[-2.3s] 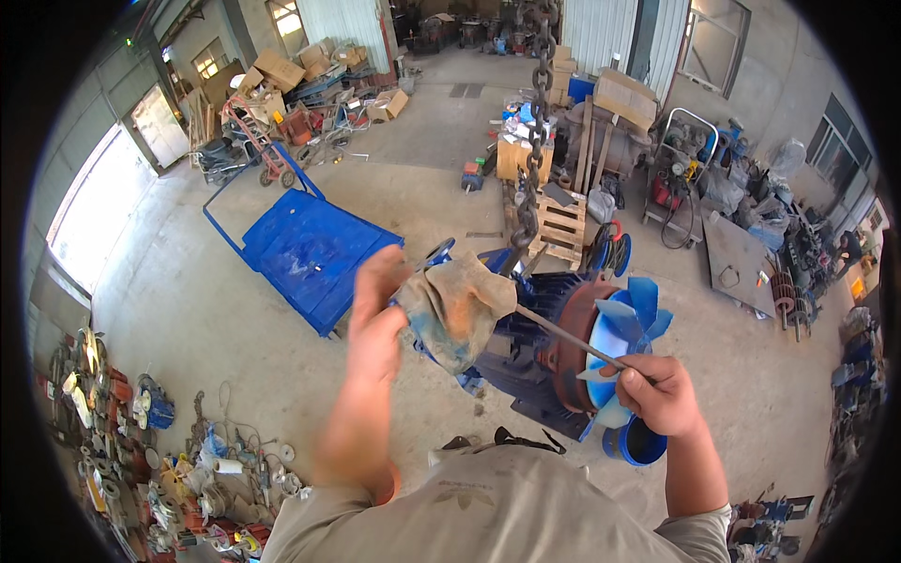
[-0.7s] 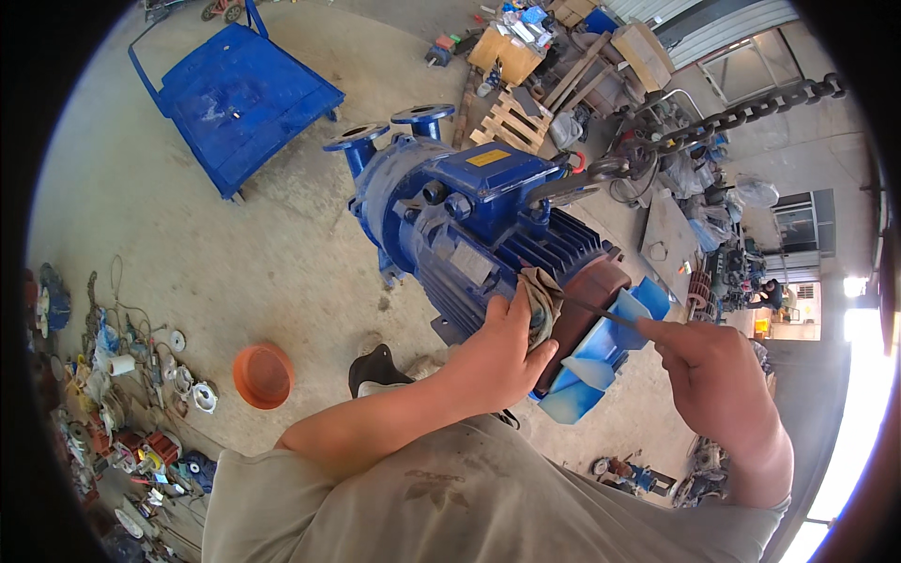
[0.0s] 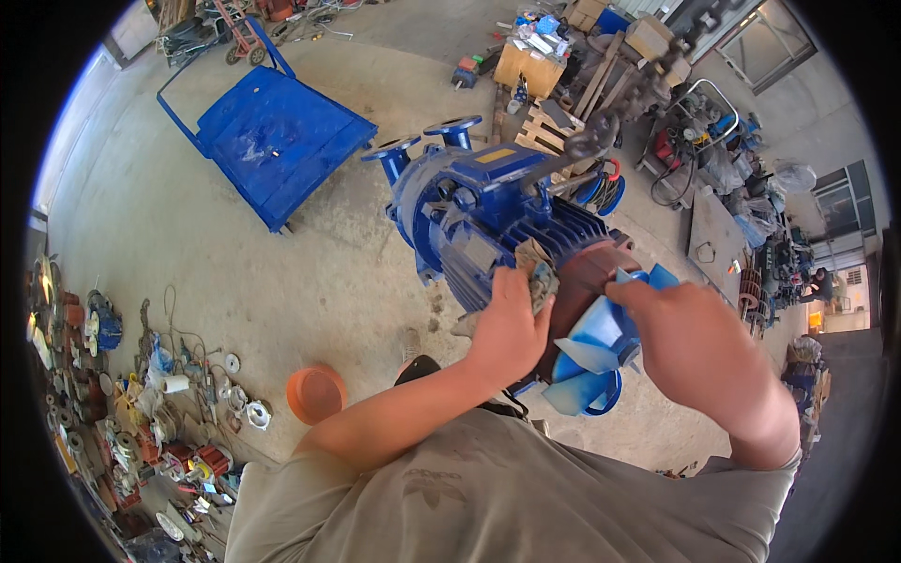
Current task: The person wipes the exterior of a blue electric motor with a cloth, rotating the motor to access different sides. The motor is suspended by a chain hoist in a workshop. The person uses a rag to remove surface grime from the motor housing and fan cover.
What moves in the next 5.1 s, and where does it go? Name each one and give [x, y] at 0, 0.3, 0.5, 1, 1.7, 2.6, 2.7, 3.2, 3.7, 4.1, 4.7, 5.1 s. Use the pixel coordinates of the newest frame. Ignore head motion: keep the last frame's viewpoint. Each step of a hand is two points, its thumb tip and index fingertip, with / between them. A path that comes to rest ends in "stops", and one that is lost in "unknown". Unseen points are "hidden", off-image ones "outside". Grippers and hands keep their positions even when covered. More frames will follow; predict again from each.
dirty beige rag: [534, 276] [529, 271] [511, 255] [540, 264] [489, 245] [466, 246] [469, 260] [362, 256] [487, 236] [579, 217] [575, 229] [578, 236]
thin metal rod: [597, 286] [590, 287] [584, 278] [588, 306] [528, 247] [532, 237] [589, 253] [723, 341] [700, 305] [682, 249] [647, 238] [670, 233]
blue electric pump motor: [500, 232] [495, 215] [491, 212] [492, 208] [494, 211] [511, 229] [515, 234] [515, 231] [515, 231] [525, 218] stops
left hand: [549, 305]/[528, 267] [525, 288]/[521, 257] [501, 259]/[505, 242] [528, 292]/[537, 249] [497, 283]/[504, 245] [468, 258]/[457, 235] [454, 273]/[453, 262] [350, 255]/[351, 258] [479, 250]/[487, 218] [580, 257]/[601, 229] [569, 261]/[571, 208] [557, 255]/[584, 232]
right hand: [650, 312]/[626, 294] [657, 320]/[634, 301] [653, 310]/[631, 297] [651, 367]/[623, 318] [572, 304]/[558, 256] [588, 277]/[568, 247] [654, 275]/[631, 254] [809, 346]/[805, 345] [791, 313]/[780, 307] [766, 284]/[747, 266] [731, 269]/[699, 245] [768, 283]/[738, 255]

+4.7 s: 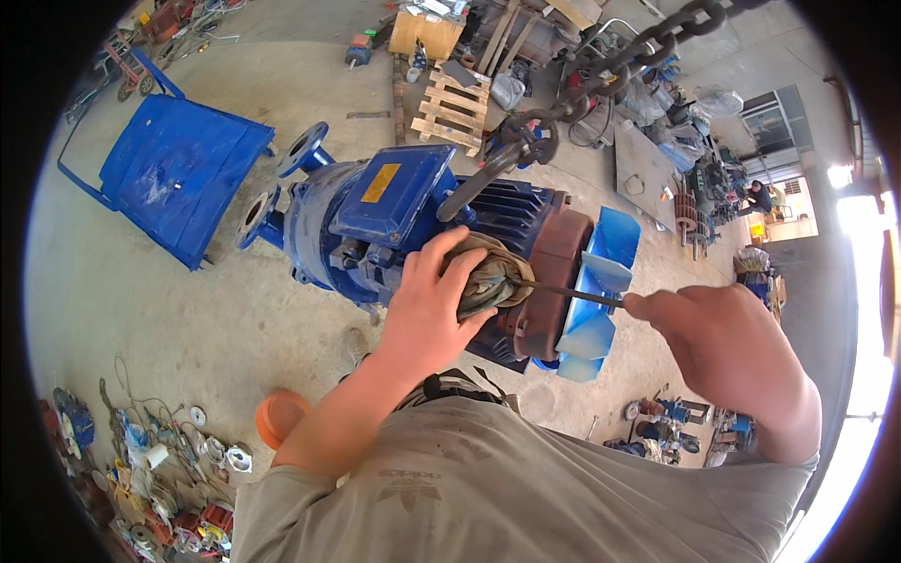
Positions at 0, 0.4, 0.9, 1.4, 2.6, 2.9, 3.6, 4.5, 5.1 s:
dirty beige rag: [489, 274] [492, 291] [490, 302] [487, 311] [488, 326] [478, 327] [456, 302] [375, 305] [477, 284]
thin metal rod: [577, 294] [606, 288] [609, 310] [601, 328] [592, 342] [554, 342] [497, 308] [648, 309] [619, 320]
blue electric pump motor: [429, 246] [429, 246] [431, 255] [429, 258] [425, 263] [422, 264] [415, 257] [428, 266] [423, 261]
left hand: [487, 309]/[480, 253] [472, 314]/[499, 290] [465, 351]/[496, 320] [459, 363]/[492, 339] [463, 375]/[484, 341] [458, 375]/[459, 332] [459, 350]/[445, 303] [345, 328]/[343, 315] [446, 326]/[506, 299]
right hand: [679, 328]/[642, 305] [721, 345]/[689, 322] [715, 339]/[674, 316] [698, 361]/[661, 334] [704, 395]/[656, 364] [637, 379]/[592, 350] [592, 341]/[556, 320] [760, 361]/[740, 336] [741, 373]/[715, 350]

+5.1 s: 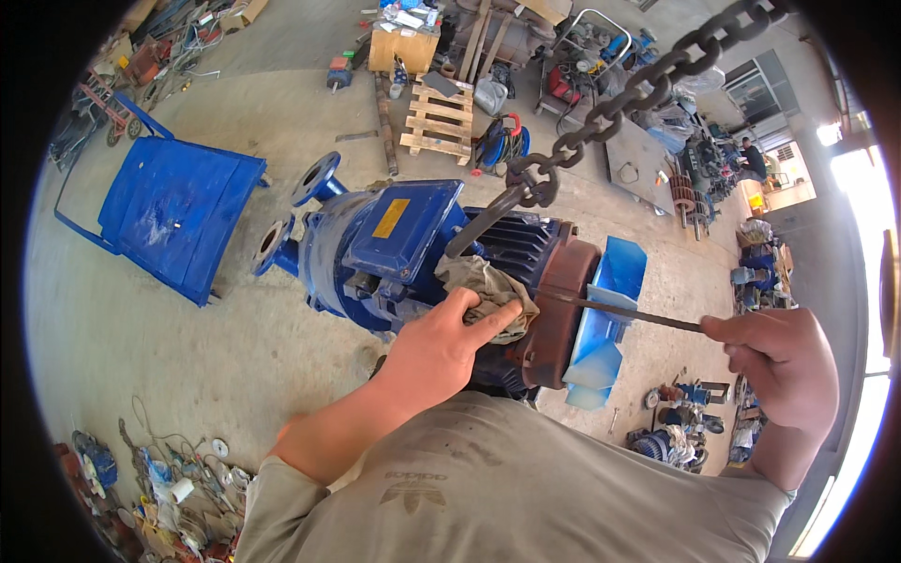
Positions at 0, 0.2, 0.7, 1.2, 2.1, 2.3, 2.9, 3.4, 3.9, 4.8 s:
dirty beige rag: [491, 294] [501, 288] [502, 304] [485, 296] [514, 292] [511, 289] [487, 291] [542, 299] [526, 287] [512, 286]
thin metal rod: [626, 312] [618, 307] [601, 301] [581, 295] [607, 304] [609, 303] [558, 290] [679, 308] [634, 306] [584, 287]
left hand: [466, 336]/[520, 305] [466, 350]/[531, 320] [476, 376]/[504, 324] [487, 365]/[485, 312] [503, 338]/[509, 302] [504, 332]/[499, 299] [503, 345]/[494, 296] [554, 348]/[568, 308] [499, 319]/[508, 287] [505, 337]/[501, 299]
right hand: [745, 349]/[718, 330] [725, 341]/[693, 318] [691, 320]/[656, 307] [681, 310]/[636, 293] [712, 337]/[679, 315] [707, 340]/[675, 321] [649, 318]/[606, 296] [793, 332]/[773, 317] [749, 348]/[725, 327] [681, 313]/[648, 297]

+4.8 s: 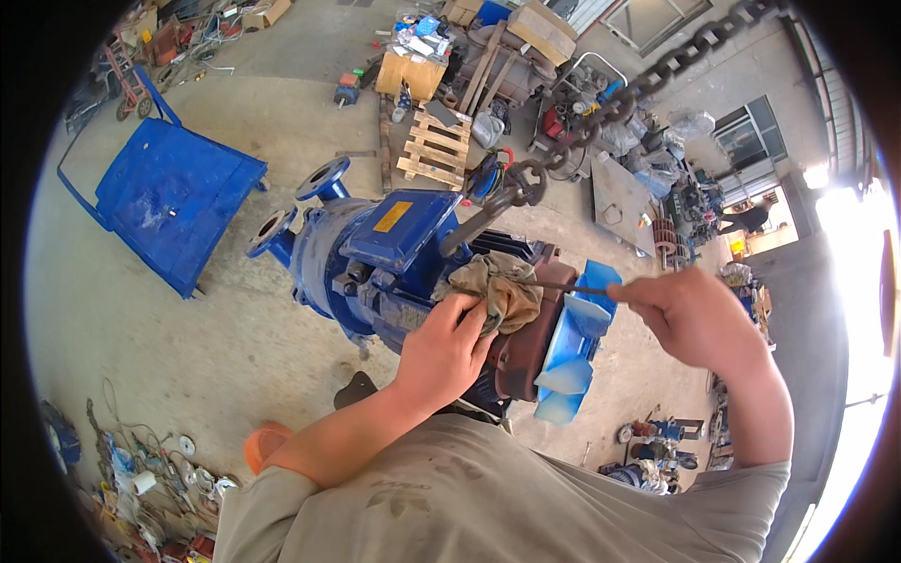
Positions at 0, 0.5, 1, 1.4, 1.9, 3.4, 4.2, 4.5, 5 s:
dirty beige rag: [498, 290] [482, 294] [478, 295] [479, 295] [520, 362] [380, 349] [497, 300] [492, 305] [505, 301]
thin metal rod: [566, 287] [556, 272] [548, 274] [551, 276] [660, 286] [720, 317] [571, 298] [562, 287] [573, 295]
left hand: [489, 339]/[488, 300] [472, 340]/[462, 294] [474, 335]/[464, 291] [481, 322]/[469, 278] [483, 395]/[493, 378] [351, 370]/[352, 333] [493, 353]/[504, 308] [493, 345]/[487, 291] [495, 328]/[492, 281]
right hand: [655, 312]/[625, 296] [638, 271]/[613, 265] [626, 281]/[607, 275] [624, 285]/[595, 275] [745, 330]/[733, 312] [718, 363]/[723, 340] [655, 346]/[615, 312] [652, 330]/[610, 297] [683, 336]/[636, 297]

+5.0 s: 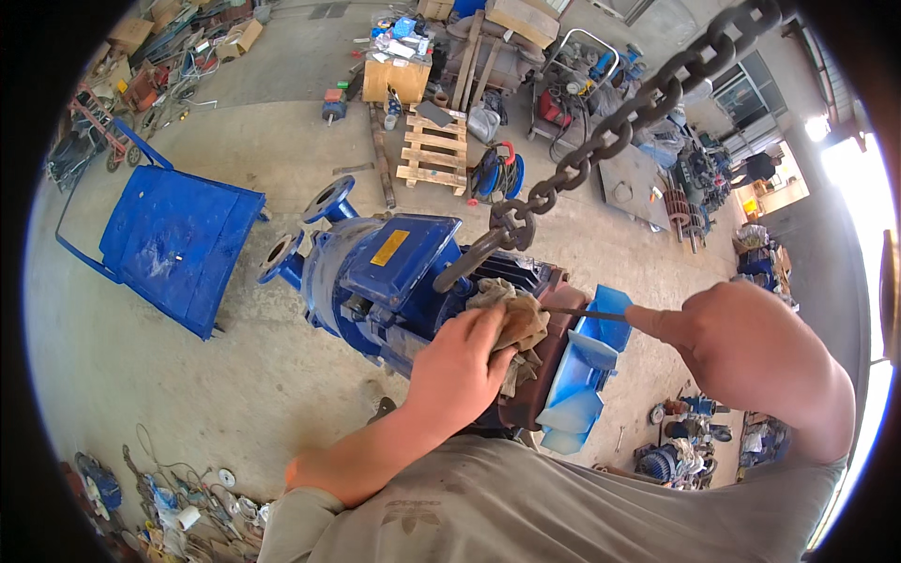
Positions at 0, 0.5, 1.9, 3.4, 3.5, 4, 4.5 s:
dirty beige rag: [515, 324] [533, 304] [536, 299] [510, 297] [519, 294] [563, 290] [528, 291]
thin metal rod: [586, 314] [609, 310] [634, 287] [537, 277] [567, 283] [638, 315] [593, 295]
left hand: [509, 352]/[499, 306] [536, 350]/[542, 312] [551, 363]/[561, 327] [525, 330]/[509, 281] [523, 332]/[510, 283] [560, 336]/[567, 302] [552, 352]/[553, 305]
right hand: [706, 349]/[653, 310] [715, 347]/[677, 320] [737, 290]/[703, 282] [625, 299]/[569, 269] [647, 307]/[595, 282] [699, 358]/[672, 325] [668, 322]/[626, 293]

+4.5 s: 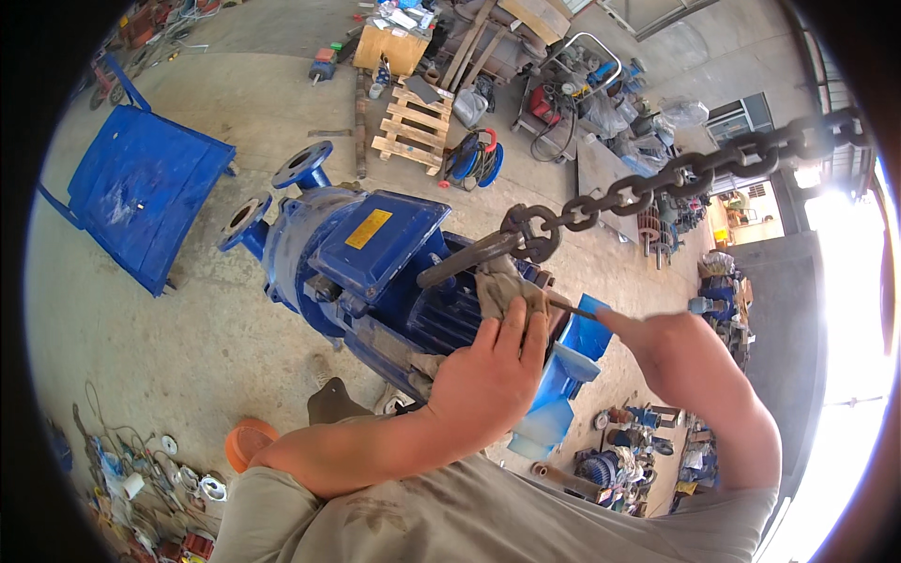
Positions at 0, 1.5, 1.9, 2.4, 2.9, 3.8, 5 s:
dirty beige rag: [510, 296] [544, 307] [533, 291] [508, 297] [506, 305] [485, 294] [504, 293]
thin metal rod: [574, 310] [634, 308] [616, 329] [589, 305] [587, 300] [555, 282] [581, 308]
blue electric pump motor: [411, 298] [408, 300] [404, 298] [401, 299] [395, 301] stops
left hand: [525, 361]/[535, 315] [541, 361]/[563, 330] [489, 301]/[505, 275] [504, 346]/[525, 322] [513, 364]/[532, 329] [500, 339]/[511, 305] [478, 328]/[483, 283]
right hand: [645, 348]/[609, 314] [723, 368]/[701, 339] [697, 386]/[673, 353] [660, 347]/[639, 322] [680, 333]/[649, 311] [615, 296]/[578, 280] [649, 319]/[625, 302]

